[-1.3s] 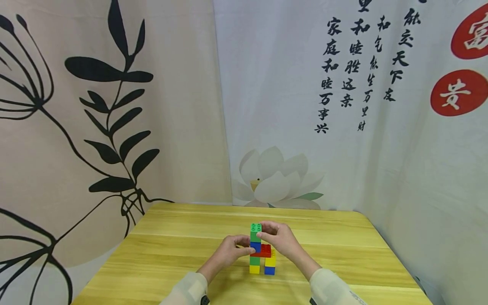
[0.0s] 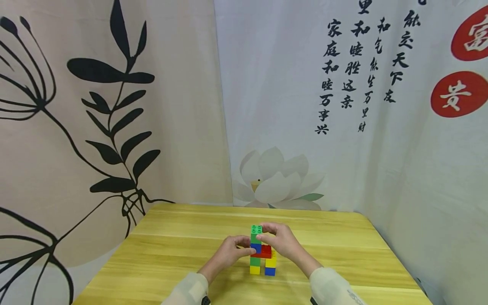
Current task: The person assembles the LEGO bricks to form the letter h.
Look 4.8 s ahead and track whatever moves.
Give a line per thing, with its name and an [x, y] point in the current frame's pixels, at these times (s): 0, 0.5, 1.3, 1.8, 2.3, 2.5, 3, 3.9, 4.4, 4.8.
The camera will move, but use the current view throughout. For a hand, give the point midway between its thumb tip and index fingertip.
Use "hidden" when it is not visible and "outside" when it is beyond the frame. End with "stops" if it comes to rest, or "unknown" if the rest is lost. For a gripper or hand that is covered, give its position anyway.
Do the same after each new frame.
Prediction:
right hand: [252, 232] [252, 232] [253, 230] [253, 230] [253, 230] [253, 231] [257, 233] [269, 252] stops

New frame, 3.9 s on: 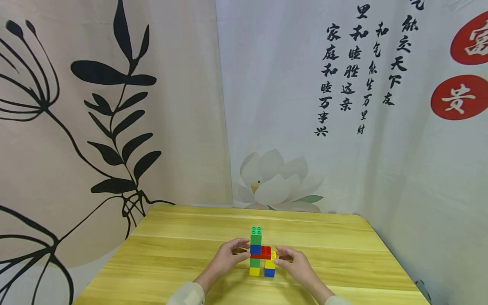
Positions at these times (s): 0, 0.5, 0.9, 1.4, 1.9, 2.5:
right hand: [269, 253] [267, 255] [268, 254] [267, 260] stops

